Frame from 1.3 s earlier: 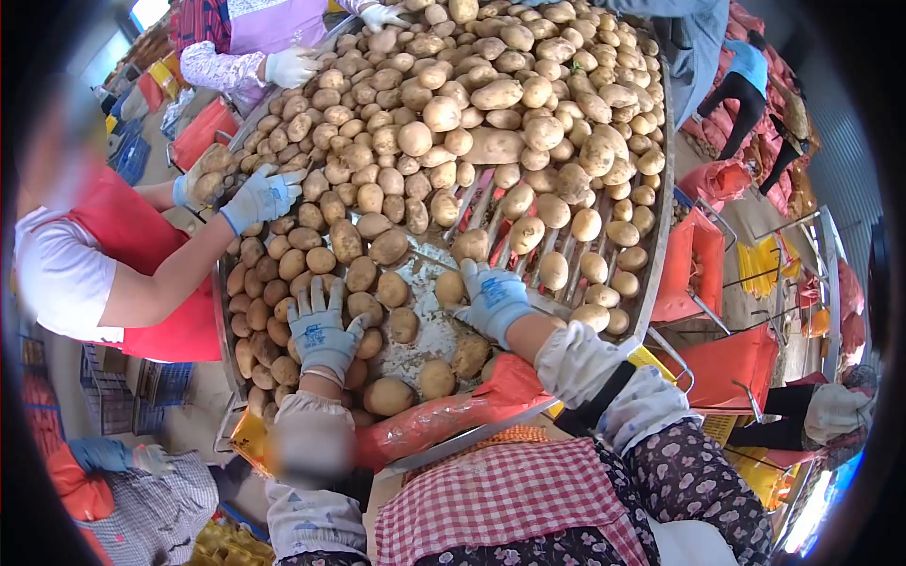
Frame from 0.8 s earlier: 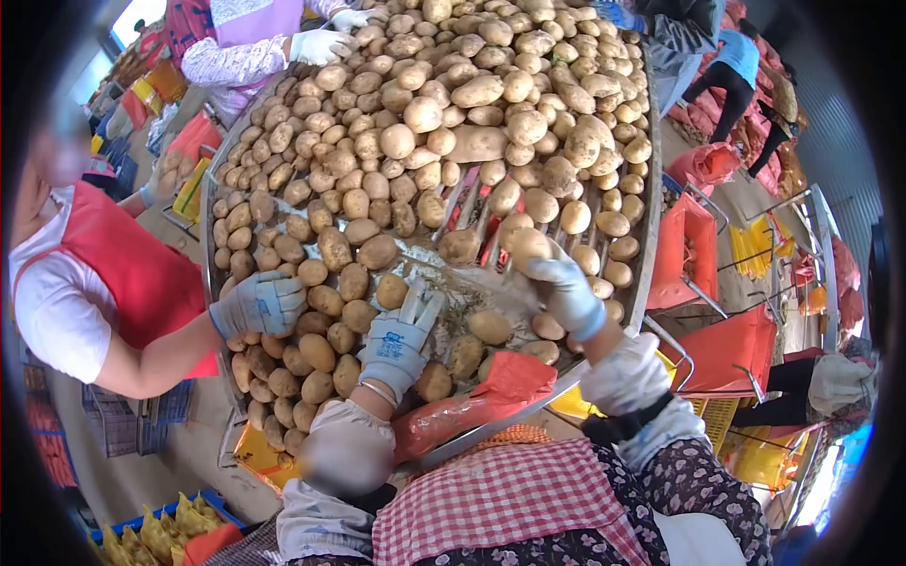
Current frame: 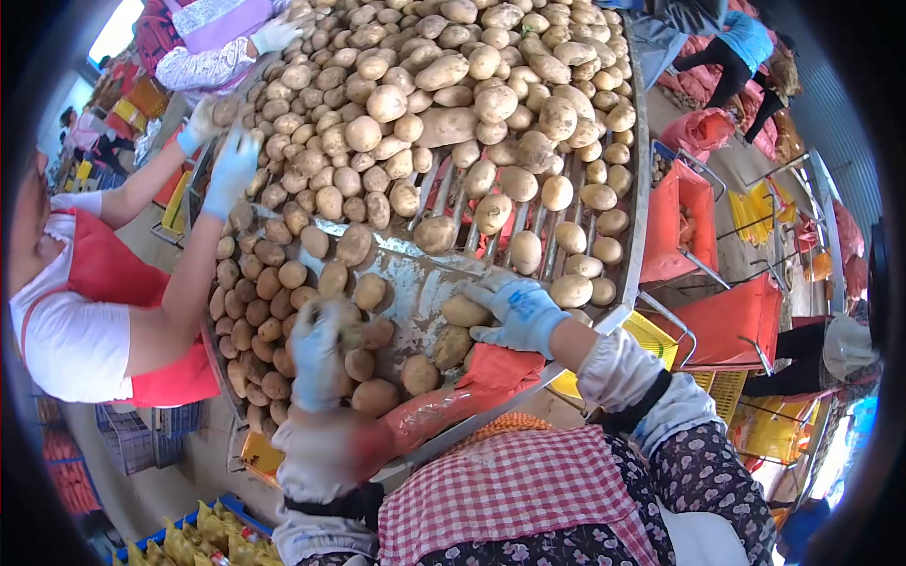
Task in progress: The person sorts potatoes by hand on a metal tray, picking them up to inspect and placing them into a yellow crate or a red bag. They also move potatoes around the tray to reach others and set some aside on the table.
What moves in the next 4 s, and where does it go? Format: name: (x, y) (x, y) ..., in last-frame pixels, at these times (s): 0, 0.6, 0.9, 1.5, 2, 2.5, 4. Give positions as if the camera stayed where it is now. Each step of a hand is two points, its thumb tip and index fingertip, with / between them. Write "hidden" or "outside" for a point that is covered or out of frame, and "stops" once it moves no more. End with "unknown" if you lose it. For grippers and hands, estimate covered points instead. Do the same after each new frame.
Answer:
smooth oblong potato: (464, 310) (342, 293) (342, 293) (342, 293) (342, 293) (342, 293) hidden
rough brown potato: (450, 347) (450, 347) (450, 347) (393, 306) (396, 324) hidden hidden
left hand: (335, 308)/(341, 298) (309, 547)/(286, 551) (269, 481)/(262, 473) (286, 441)/(267, 420) (358, 423)/(342, 411) (333, 422)/(303, 400) (297, 441)/(271, 424)
right hand: (480, 326)/(472, 280) (394, 326)/(379, 272) (414, 378)/(419, 359) (364, 347)/(360, 320) (363, 360)/(359, 340) (360, 350)/(349, 320) (304, 311)/(288, 274)

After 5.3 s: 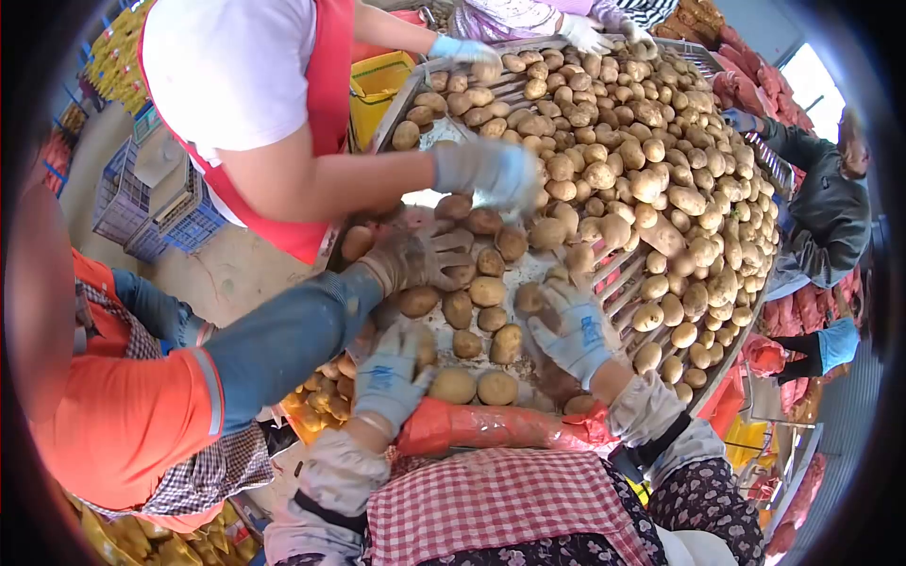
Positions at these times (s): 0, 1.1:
left hand: (435, 372)/(421, 327) (419, 345)/(402, 333)
right hand: (534, 322)/(540, 291) (507, 313)/(518, 296)

